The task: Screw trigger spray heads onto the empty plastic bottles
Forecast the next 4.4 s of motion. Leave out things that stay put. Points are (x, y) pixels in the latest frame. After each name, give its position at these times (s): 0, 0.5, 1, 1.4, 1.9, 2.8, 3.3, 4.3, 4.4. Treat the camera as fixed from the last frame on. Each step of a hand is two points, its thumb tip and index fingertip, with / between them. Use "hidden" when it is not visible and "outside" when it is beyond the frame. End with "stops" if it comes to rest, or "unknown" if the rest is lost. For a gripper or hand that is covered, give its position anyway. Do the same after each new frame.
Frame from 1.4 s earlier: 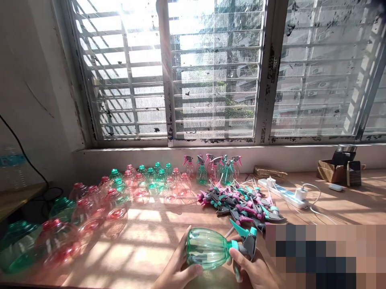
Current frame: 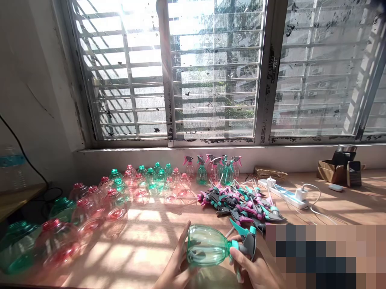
teal and gray trigger spray head: (247, 241) (243, 236) (239, 231) (240, 233) (241, 234) (242, 236) stops

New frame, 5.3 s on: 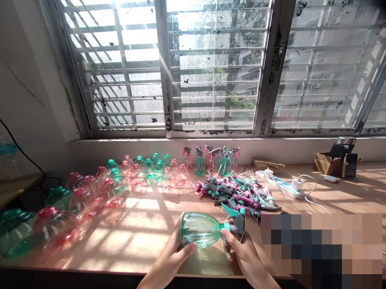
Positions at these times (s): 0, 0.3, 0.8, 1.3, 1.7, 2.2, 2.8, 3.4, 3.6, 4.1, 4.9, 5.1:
left hand: (194, 242)/(187, 211) (196, 249)/(184, 210) (197, 250)/(185, 210) (196, 247)/(185, 210) (195, 247)/(187, 211) (195, 248)/(186, 210) (196, 249)/(187, 212) (196, 250)/(185, 211) (194, 247)/(185, 211) (196, 247)/(188, 210) (197, 253)/(186, 211) (196, 248)/(187, 211)
right hand: (224, 228)/(224, 227) (225, 227)/(226, 227) (226, 227)/(227, 229) (226, 227)/(226, 227) (225, 229)/(225, 229) (226, 230)/(224, 231) (228, 227)/(230, 232) (225, 230)/(230, 237) (224, 231)/(228, 233) (224, 231)/(226, 230) (225, 231)/(226, 229) (224, 232)/(226, 226)

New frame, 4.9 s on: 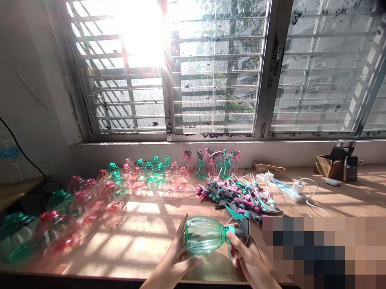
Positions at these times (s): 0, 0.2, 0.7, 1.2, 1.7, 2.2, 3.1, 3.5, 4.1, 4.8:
left hand: (199, 258)/(187, 215) (197, 252)/(188, 215) (196, 249)/(188, 215) (194, 252)/(189, 216) (194, 252)/(188, 216) (193, 252)/(188, 216) (198, 261)/(186, 216) (196, 256)/(187, 215) (197, 258)/(185, 215) (194, 253)/(187, 215)

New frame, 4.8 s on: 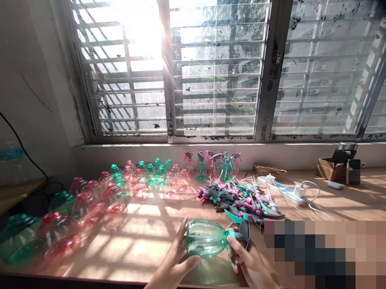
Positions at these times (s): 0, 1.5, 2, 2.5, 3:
green plastic bottle: (206, 238) (206, 239) (199, 244) (199, 247) (201, 247)
teal and gray trigger spray head: (242, 230) (243, 230) (234, 230) (232, 225) (235, 225)
left hand: (195, 256)/(188, 218) (196, 261)/(187, 218) (193, 248)/(187, 220) (203, 268)/(192, 236) (200, 265)/(196, 240)
right hand: (227, 238)/(227, 234) (228, 241)/(233, 252) (224, 238)/(223, 247) (223, 232)/(223, 254) (226, 233)/(228, 251)

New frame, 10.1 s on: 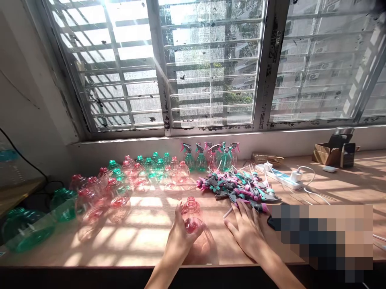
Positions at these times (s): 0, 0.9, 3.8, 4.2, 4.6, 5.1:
pink plastic bottle: (192, 217) (193, 221) hidden (196, 226) (200, 226) (205, 227)
pink and gray trigger spray head: (235, 200) (237, 206) (250, 220) (275, 215) (235, 216) (239, 226)
left hand: (201, 224)/(183, 201) (198, 236)/(183, 203) unknown
right hand: (228, 219)/(232, 205) (231, 218)/(232, 204) (271, 216)/(262, 210) (298, 216)/(290, 211) (247, 213)/(241, 210) (233, 227)/(230, 226)

